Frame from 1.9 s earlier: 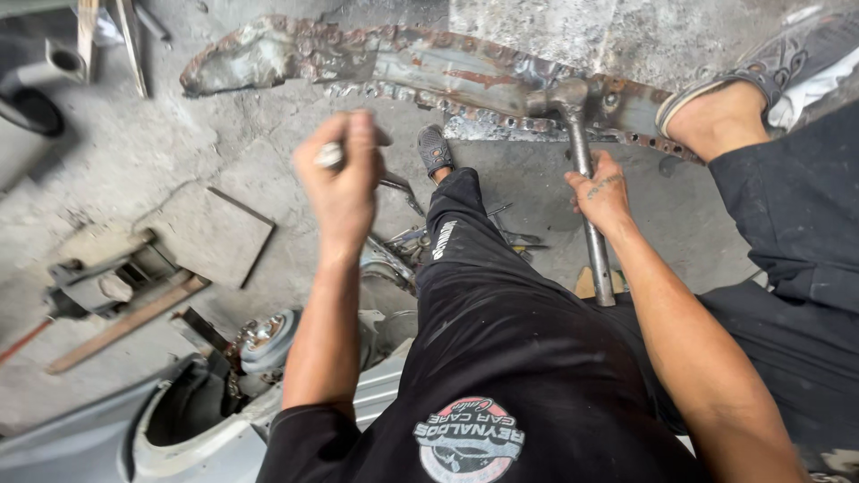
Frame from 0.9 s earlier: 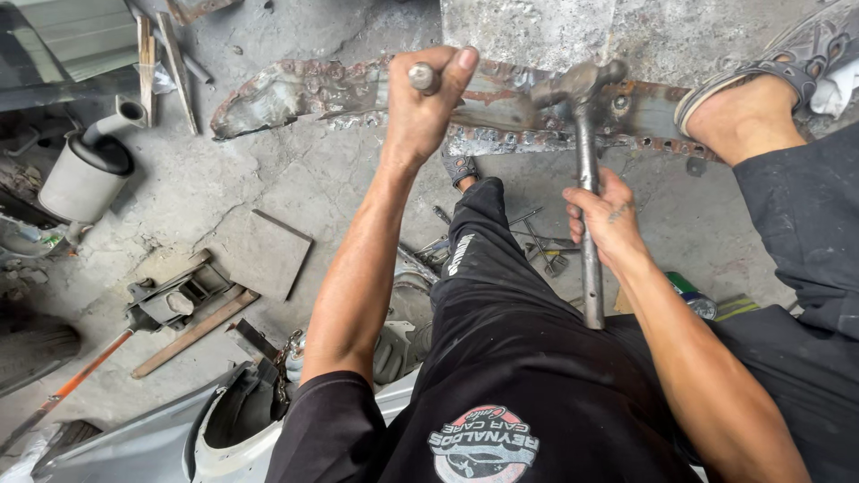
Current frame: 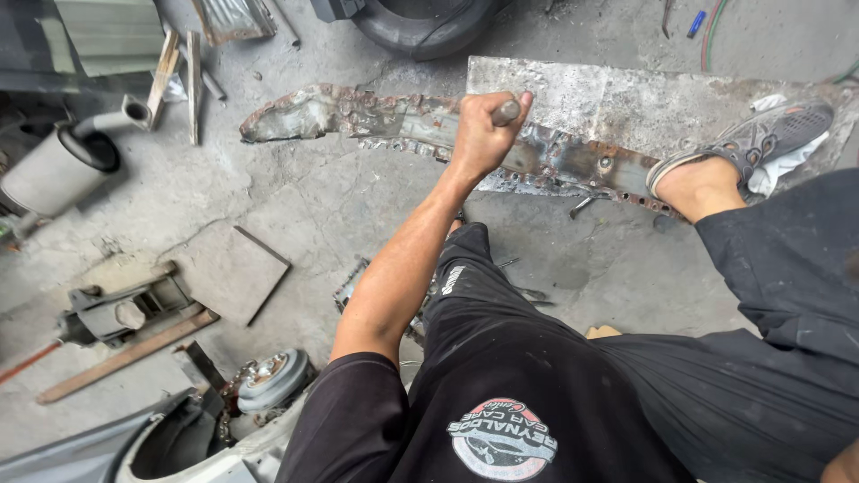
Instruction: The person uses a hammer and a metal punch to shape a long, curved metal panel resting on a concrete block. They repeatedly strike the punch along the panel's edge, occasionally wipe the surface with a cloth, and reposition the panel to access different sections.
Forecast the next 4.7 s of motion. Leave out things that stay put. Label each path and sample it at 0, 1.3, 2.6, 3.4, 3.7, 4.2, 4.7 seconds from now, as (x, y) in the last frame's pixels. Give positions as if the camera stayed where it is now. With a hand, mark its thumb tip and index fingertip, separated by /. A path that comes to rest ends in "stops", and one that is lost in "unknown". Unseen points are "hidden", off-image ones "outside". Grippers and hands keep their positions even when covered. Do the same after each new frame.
ball-peen hammer with metal handle: hidden (644, 208) (694, 167) (589, 247) (583, 241) (570, 235) (576, 226)
long metal punch (chisel): (502, 115) (461, 137) (426, 124) (414, 203) (423, 195) (405, 199) (443, 112)
long curved rusty metal panel: (544, 156) (544, 156) (544, 156) (530, 169) (531, 160) (532, 148) (532, 148)
left hand: (529, 97)/(511, 132) (497, 114)/(467, 151) (455, 100)/(451, 133) (414, 168)/(414, 179) (421, 161)/(422, 171) (420, 164)/(417, 184) (460, 77)/(456, 117)
right hand: (680, 246)/(707, 193) (634, 276)/(644, 241) (665, 227)/(670, 207) (574, 254)/(578, 253) (571, 256)/(574, 248) (561, 256)/(570, 242) (566, 247)/(568, 233)

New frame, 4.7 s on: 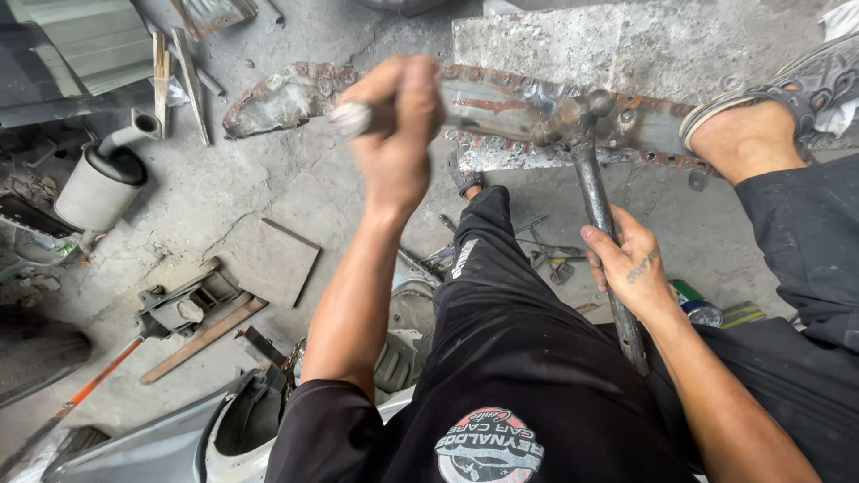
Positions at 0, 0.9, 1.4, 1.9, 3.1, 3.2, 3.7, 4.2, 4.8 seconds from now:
ball-peen hammer with metal handle: (596, 204) outside (747, 98) (611, 212) (788, 172) (844, 307) (669, 163) (628, 180) (602, 214)
long metal punch (chisel): (409, 121) (494, 33) (439, 48) (422, 110) (450, 100) (455, 105) (457, 97) (432, 92) (382, 218)
left hand: (421, 79)/(429, 120) (525, 8)/(499, 46) (467, 21)/(466, 65) (452, 65)/(436, 111) (485, 72)/(456, 110) (492, 78)/(467, 117) (492, 72)/(471, 108) (459, 56)/(461, 93) (368, 161)/(384, 176)
right hand: (584, 230)/(588, 210) (741, 189)/(774, 144) (697, 156)/(700, 158) (600, 247)/(605, 244) (713, 279)/(744, 257) (763, 309)/(766, 294) (638, 222)/(649, 209) (619, 223)/(635, 216) (590, 234)/(598, 231)

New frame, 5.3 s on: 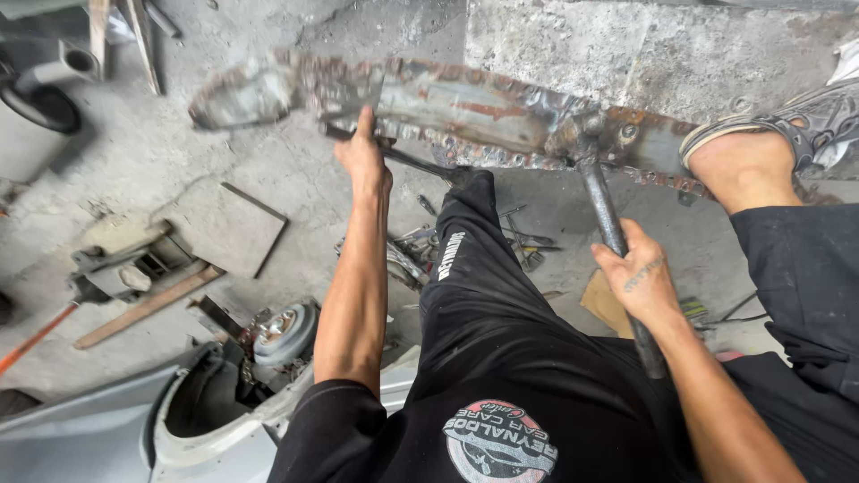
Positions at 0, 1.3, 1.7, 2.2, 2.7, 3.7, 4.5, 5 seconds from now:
ball-peen hammer with metal handle: (607, 221) (568, 128) (561, 142) (571, 119) (578, 146) (634, 174) (637, 187) (610, 195)
long metal punch (chisel): (392, 153) (391, 154) (383, 155) (382, 153) (384, 150) (394, 142) (385, 134) (380, 133)
long curved rusty metal panel: (550, 125) (538, 120) (543, 126) (552, 133) (546, 128) (544, 104) (565, 108) (569, 104)
left hand: (367, 107)/(365, 110) (368, 109)/(375, 123) (361, 116)/(357, 118) (355, 115)/(354, 119) (362, 109)/(367, 120) (375, 87)/(385, 109) (366, 78)/(379, 91) (363, 66)/(373, 79)
right hand: (596, 245)/(608, 231) (593, 123)/(596, 112) (585, 169)/(590, 151) (593, 159)/(598, 135) (598, 189)/(609, 163) (661, 250)/(683, 208) (635, 264)/(664, 213) (587, 239)/(596, 226)

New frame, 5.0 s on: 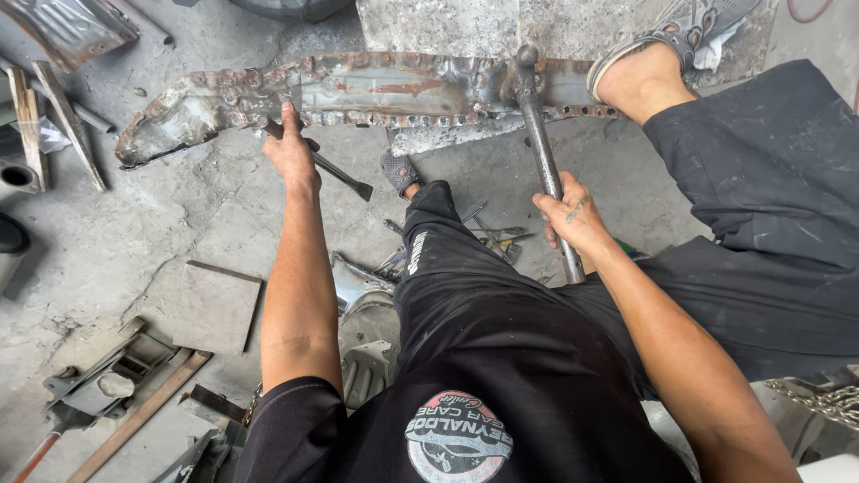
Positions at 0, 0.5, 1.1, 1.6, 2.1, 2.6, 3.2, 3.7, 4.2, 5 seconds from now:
ball-peen hammer with metal handle: (542, 150) (547, 148) (538, 134) (551, 144) (563, 150) (600, 132) (594, 130) (594, 129) (589, 123) (597, 128)
long metal punch (chisel): (319, 160) (319, 165) (339, 216) (332, 222) (346, 131) (352, 169) (410, 206) (394, 203) stops
left hand: (284, 101)/(299, 112) (283, 85)/(295, 98) (312, 145)/(329, 142) (325, 163)/(336, 157) (352, 108)/(343, 91) (360, 150)/(358, 138) (430, 189)/(430, 188) (406, 193)/(406, 193) (410, 198)/(409, 194) (417, 191)/(420, 190)
right hand: (536, 196)/(542, 184) (538, 185)/(544, 177) (522, 176)/(530, 165) (535, 183)/(543, 173) (558, 194)/(561, 170) (620, 154)/(638, 125) (617, 168)/(634, 143) (614, 169)/(630, 145) (616, 166)/(630, 140) (619, 164)/(634, 139)

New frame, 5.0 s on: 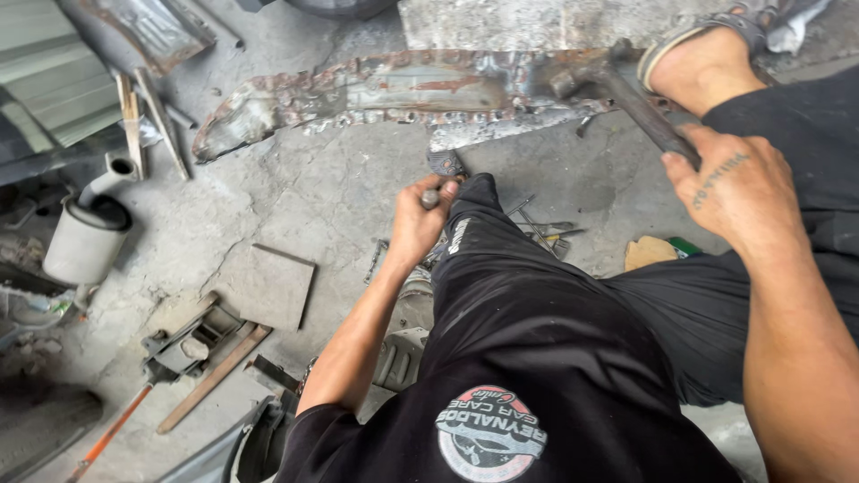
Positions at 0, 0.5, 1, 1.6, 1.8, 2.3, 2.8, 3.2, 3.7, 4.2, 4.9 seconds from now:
ball-peen hammer with metal handle: (648, 118) (644, 118) (646, 125) (643, 119) (638, 113) (642, 110) (645, 109) (636, 113) (619, 136) (668, 163) (635, 150)
long metal punch (chisel): (434, 196) (459, 40) (529, 24) stops
long curved rusty metal panel: (526, 81) (526, 81) (526, 81) (526, 81) (526, 75) (524, 72) (539, 83) (549, 81) (548, 70) (549, 83) (542, 80)
left hand: (454, 185)/(458, 184) (320, 12)/(364, 4) outside/(468, 4) (452, 111)/(438, 98) (436, 128)/(421, 106) (437, 84)/(436, 77) (440, 82)/(440, 78) (431, 83)/(432, 73) (421, 96)/(417, 85) (411, 121)/(413, 94) (424, 125)/(424, 110)
right hand: (671, 157)/(692, 130) (661, 161)/(676, 136) (659, 168)/(673, 143) (661, 171)/(673, 143) (656, 160)/(663, 136) (669, 147)/(675, 118) (675, 140)/(687, 116) (651, 153)/(666, 130) (613, 181)/(630, 152) (658, 196)/(658, 196) (622, 194)/(620, 168)

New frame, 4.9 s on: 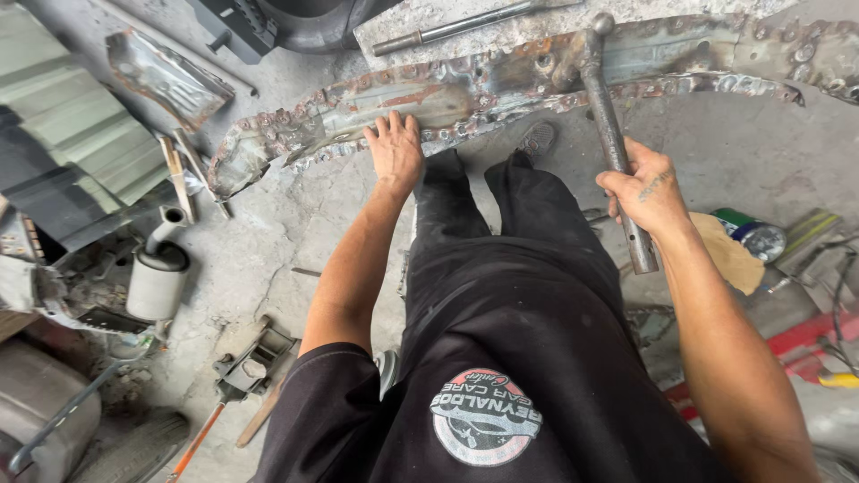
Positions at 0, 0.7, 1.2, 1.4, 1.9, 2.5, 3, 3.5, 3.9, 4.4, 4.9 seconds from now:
ball-peen hammer with metal handle: (608, 130) (614, 165) (606, 168) (608, 162) (612, 167) (622, 166) (612, 173) (610, 166) (613, 149) (624, 134) (660, 105)
long metal punch (chisel): (463, 26) (463, 26) (463, 26) (463, 26) (463, 26) (445, 24) (448, 18) (414, 111) (482, 175) (466, 168) (458, 148)
long curved rusty metal panel: (507, 76) (513, 91) stops
left hand: (410, 138)/(408, 124) (415, 146)/(418, 118) (410, 154)/(412, 121) (412, 157)/(410, 122) (413, 155)/(413, 122) (426, 48)/(422, 29) (416, 45)/(414, 27) (350, 184)/(337, 181) (425, 207)/(413, 211) (471, 144)/(455, 140) (445, 116)/(446, 120)
right hand: (602, 177)/(598, 151) (597, 201)/(609, 171) (590, 202)/(601, 169) (591, 202)/(602, 167) (597, 200)/(609, 167) (613, 209)/(626, 176) (603, 217)/(614, 191) (599, 193)/(602, 187) (600, 174)/(602, 175) (619, 145)/(619, 150) (648, 103)/(646, 118)

